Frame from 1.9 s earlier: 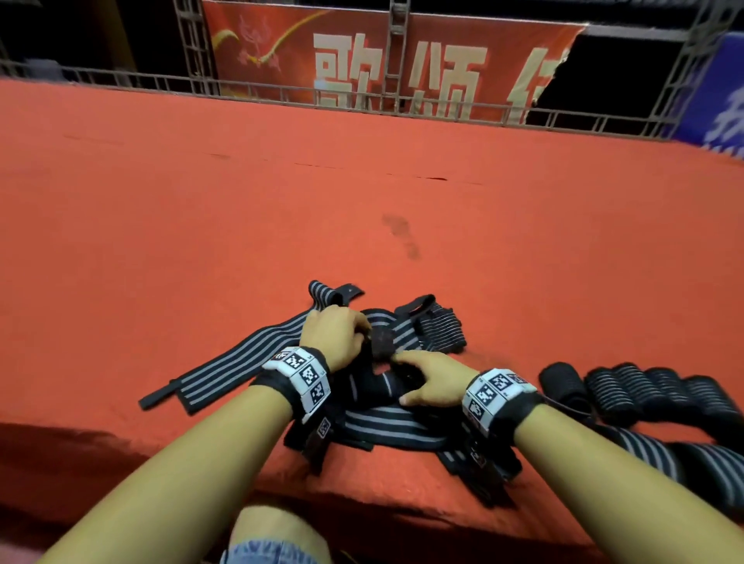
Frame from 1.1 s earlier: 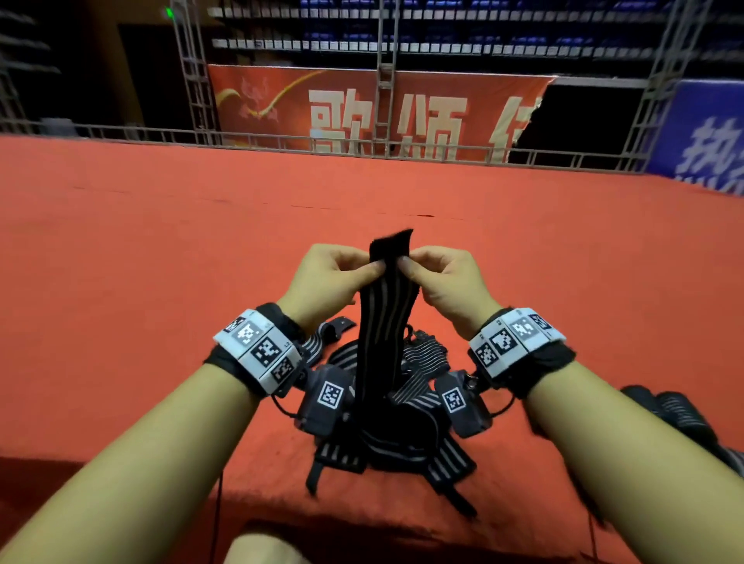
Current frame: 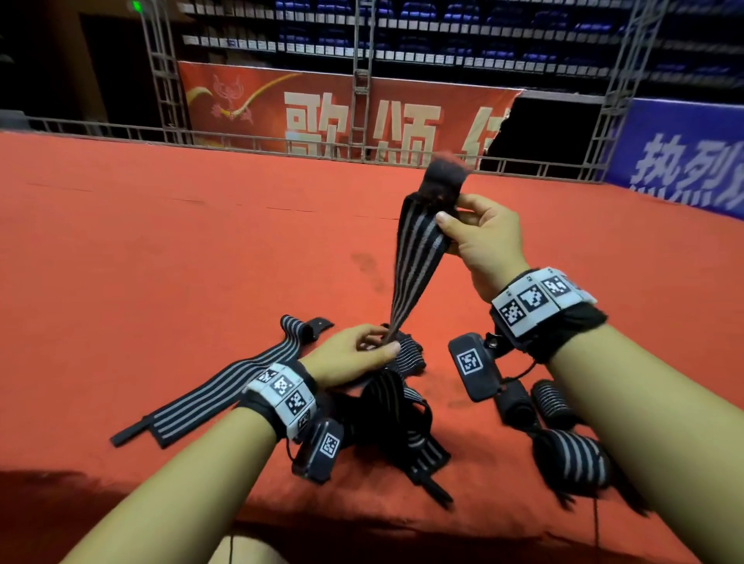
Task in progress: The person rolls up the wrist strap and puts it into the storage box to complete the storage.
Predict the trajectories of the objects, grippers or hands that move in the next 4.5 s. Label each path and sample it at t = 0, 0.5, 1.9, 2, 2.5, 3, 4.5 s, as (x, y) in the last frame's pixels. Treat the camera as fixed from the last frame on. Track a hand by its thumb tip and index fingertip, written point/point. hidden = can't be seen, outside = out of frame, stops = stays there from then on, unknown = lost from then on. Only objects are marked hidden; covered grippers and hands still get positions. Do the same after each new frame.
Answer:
black wrist strap with wide grey stripes: (414, 267) (428, 267) (336, 320) (339, 313) (351, 324) (355, 338) (376, 321)
black wrist strap with wide grey stripes: (221, 390) (221, 390) (221, 390) (221, 390) (236, 345) (274, 325) (355, 365)
left hand: (396, 348)/(394, 334) (338, 380)/(347, 375) (207, 393)/(232, 382) (243, 405)/(250, 383) (246, 376)/(259, 373) (308, 328)/(290, 333) (355, 276)/(365, 263)
right hand: (438, 220)/(436, 205) (483, 210)/(484, 196) (375, 255)/(372, 240) (378, 249)/(375, 234) (387, 258)/(389, 245) (389, 282)/(390, 270) (383, 281)/(384, 264)

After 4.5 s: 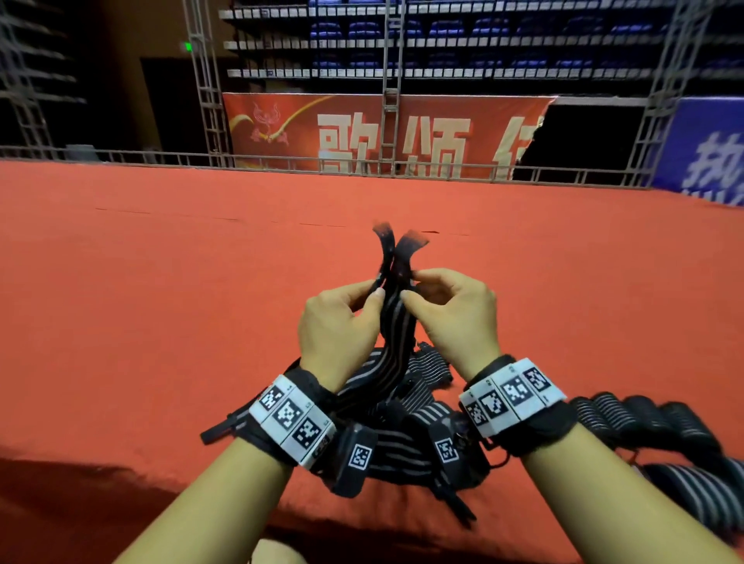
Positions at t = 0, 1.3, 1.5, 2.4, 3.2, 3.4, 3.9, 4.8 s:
black wrist strap with wide grey stripes: (399, 331) (418, 365) (419, 361) (428, 374) (426, 340) (424, 318) (409, 260) (467, 276)
black wrist strap with wide grey stripes: (370, 370) (404, 372) (411, 374) (426, 390) (445, 367) (430, 338) (402, 277) (473, 293)
left hand: (378, 288)/(388, 276) (382, 347)/(403, 352) (392, 352)/(409, 352) (416, 373)/(412, 377) (427, 309)/(427, 311) (432, 261)/(427, 253) (409, 304)/(404, 262) (431, 358)/(439, 335)
right hand: (406, 293)/(406, 276) (433, 344)/(436, 343) (434, 342)/(436, 341) (428, 341)/(431, 332) (445, 318)/(438, 289) (442, 275)/(434, 270) (434, 129)/(423, 129) (517, 120)/(511, 121)

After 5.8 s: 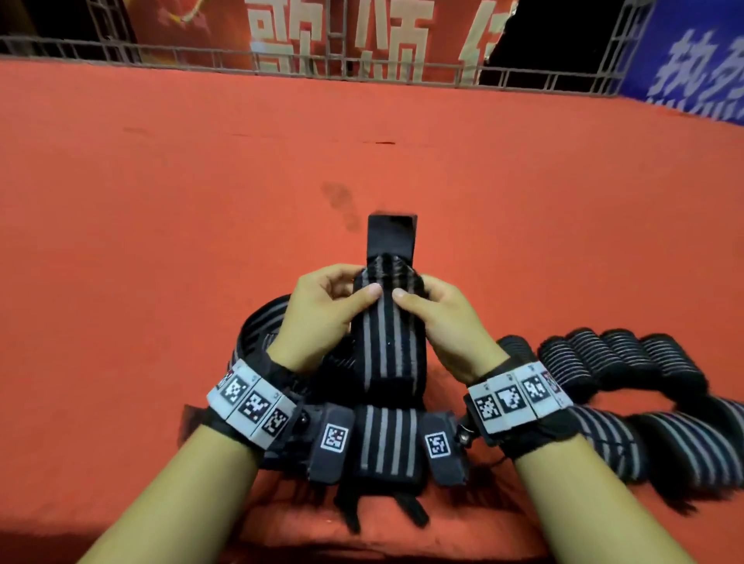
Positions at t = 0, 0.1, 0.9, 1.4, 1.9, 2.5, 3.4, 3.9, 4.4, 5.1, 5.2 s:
black wrist strap with wide grey stripes: (389, 343) (391, 355) (381, 383) (387, 391) (383, 384) (384, 368) (391, 357) (387, 351) (396, 337) (389, 347) (392, 346)
black wrist strap with wide grey stripes: (389, 343) (391, 355) (381, 383) (387, 391) (383, 384) (384, 368) (391, 357) (387, 351) (396, 337) (389, 347) (392, 346)
left hand: (375, 286)/(375, 272) (382, 306)/(383, 295) (376, 339)/(374, 329) (385, 346)/(382, 338) (377, 326)/(375, 326) (373, 336)/(375, 300) (387, 319)/(390, 306) (378, 334)/(374, 288) (386, 346)/(387, 309) (382, 341)/(379, 295) (383, 345)/(377, 290)
right hand: (395, 293)/(388, 285) (396, 305)/(398, 289) (394, 325)/(379, 302) (395, 337)/(392, 297) (393, 328)/(389, 302) (388, 343)/(383, 312) (403, 326)/(404, 302) (399, 328)/(405, 290) (411, 325)/(422, 298) (399, 333)/(401, 298) (399, 332)/(408, 297)

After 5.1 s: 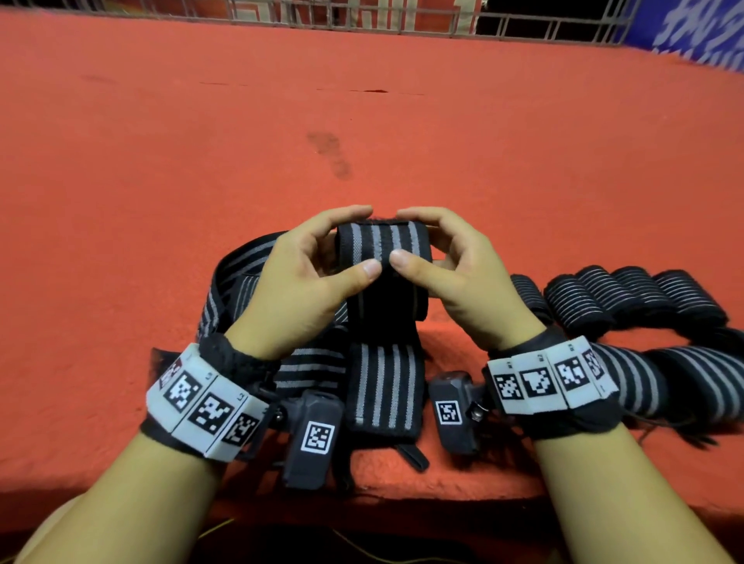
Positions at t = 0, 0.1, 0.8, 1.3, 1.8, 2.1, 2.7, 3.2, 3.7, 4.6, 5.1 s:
black wrist strap with wide grey stripes: (384, 273) (388, 273) (385, 281) (382, 277) (391, 268) (375, 285) (391, 268) (368, 271) (380, 270) (534, 364) (535, 377)
black wrist strap with wide grey stripes: (384, 273) (388, 273) (385, 281) (382, 277) (391, 268) (375, 285) (391, 268) (368, 271) (380, 270) (534, 364) (535, 377)
left hand: (375, 265)/(371, 214) (377, 270)/(369, 207) (371, 219)/(382, 240) (377, 270)/(366, 212) (379, 280)/(381, 235) (355, 228)/(365, 242) (371, 248)/(373, 251) (354, 226)/(358, 245) (370, 246)/(370, 233) (526, 367)/(506, 324) (525, 383)/(492, 334)
right hand: (395, 254)/(398, 217) (395, 253)/(405, 216) (406, 279)/(397, 240) (395, 258)/(401, 221) (405, 265)/(432, 211) (388, 292)/(401, 264) (408, 244)/(423, 211) (385, 301)/(384, 253) (404, 253)/(392, 238) (542, 399)/(525, 330) (539, 402)/(522, 346)

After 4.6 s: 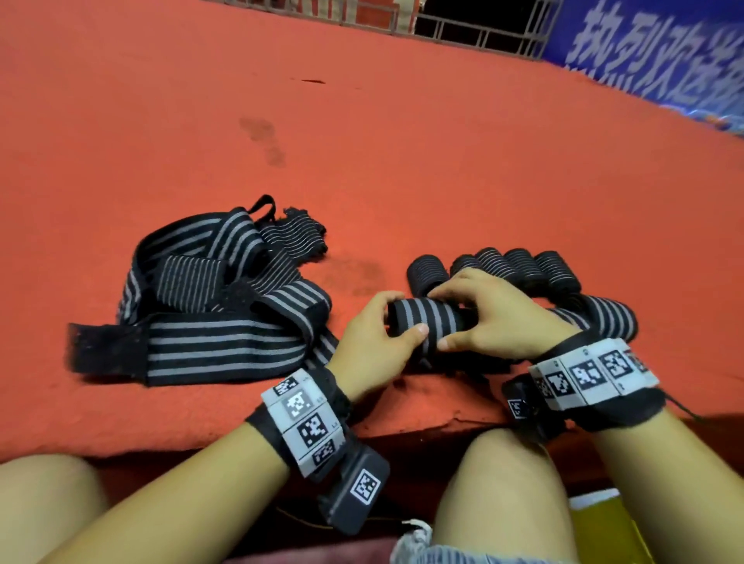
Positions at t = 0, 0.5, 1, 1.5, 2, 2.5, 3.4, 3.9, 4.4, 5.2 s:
black wrist strap with wide grey stripes: (428, 323) (436, 337) (438, 319) stops
black wrist strap with wide grey stripes: (428, 323) (436, 337) (438, 319) stops
black thin-striped mesh strap: (273, 273) (273, 273) (273, 273) (240, 279) (234, 260) (268, 258) (269, 275) (291, 293) (291, 282) (274, 273)
left hand: (424, 327)/(410, 294) (423, 340)/(401, 304) (257, 288)/(237, 284) (225, 260)/(229, 259) (225, 218)/(230, 211) (270, 272)/(261, 219) (249, 277)/(229, 255) (282, 316)/(263, 310) (274, 297)/(271, 286) (249, 272)/(228, 237)
right hand: (436, 352)/(426, 298) (433, 355)/(423, 312) (300, 255)/(306, 239) (270, 319)/(271, 296) (259, 286)/(255, 214) (292, 254)/(288, 248) (293, 276)/(299, 223) (309, 284)/(306, 278) (301, 269)/(300, 233) (302, 269)/(297, 238)

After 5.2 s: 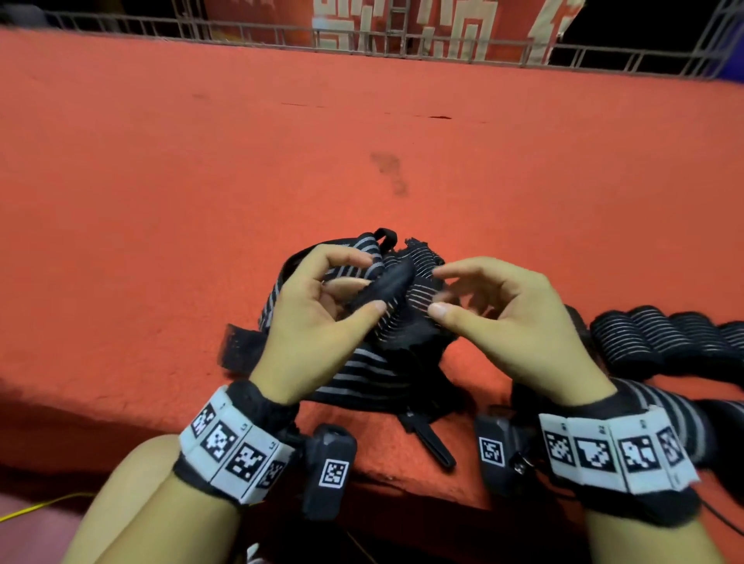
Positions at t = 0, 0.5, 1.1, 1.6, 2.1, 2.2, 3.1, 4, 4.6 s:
black thin-striped mesh strap: (405, 308) (437, 268) (479, 164) (418, 120) (450, 144) (448, 173) (429, 306) (394, 347) (423, 333)
black thin-striped mesh strap: (418, 258) hidden hidden hidden hidden hidden (358, 303) (372, 279) (409, 249)
left hand: (382, 304)/(369, 269) (440, 312)/(419, 281) (413, 157)/(414, 135) (439, 159)/(423, 150) (373, 268)/(391, 256) (385, 275)/(394, 268) (333, 284)/(328, 275) (380, 284)/(378, 248) (290, 339)/(292, 317)
right hand: (433, 308)/(433, 277) (475, 262)/(488, 256) (535, 5)/outside (498, 40)/(517, 13) outside outside (471, 255)/(475, 249) (379, 302)/(386, 293) (465, 260)/(470, 252)

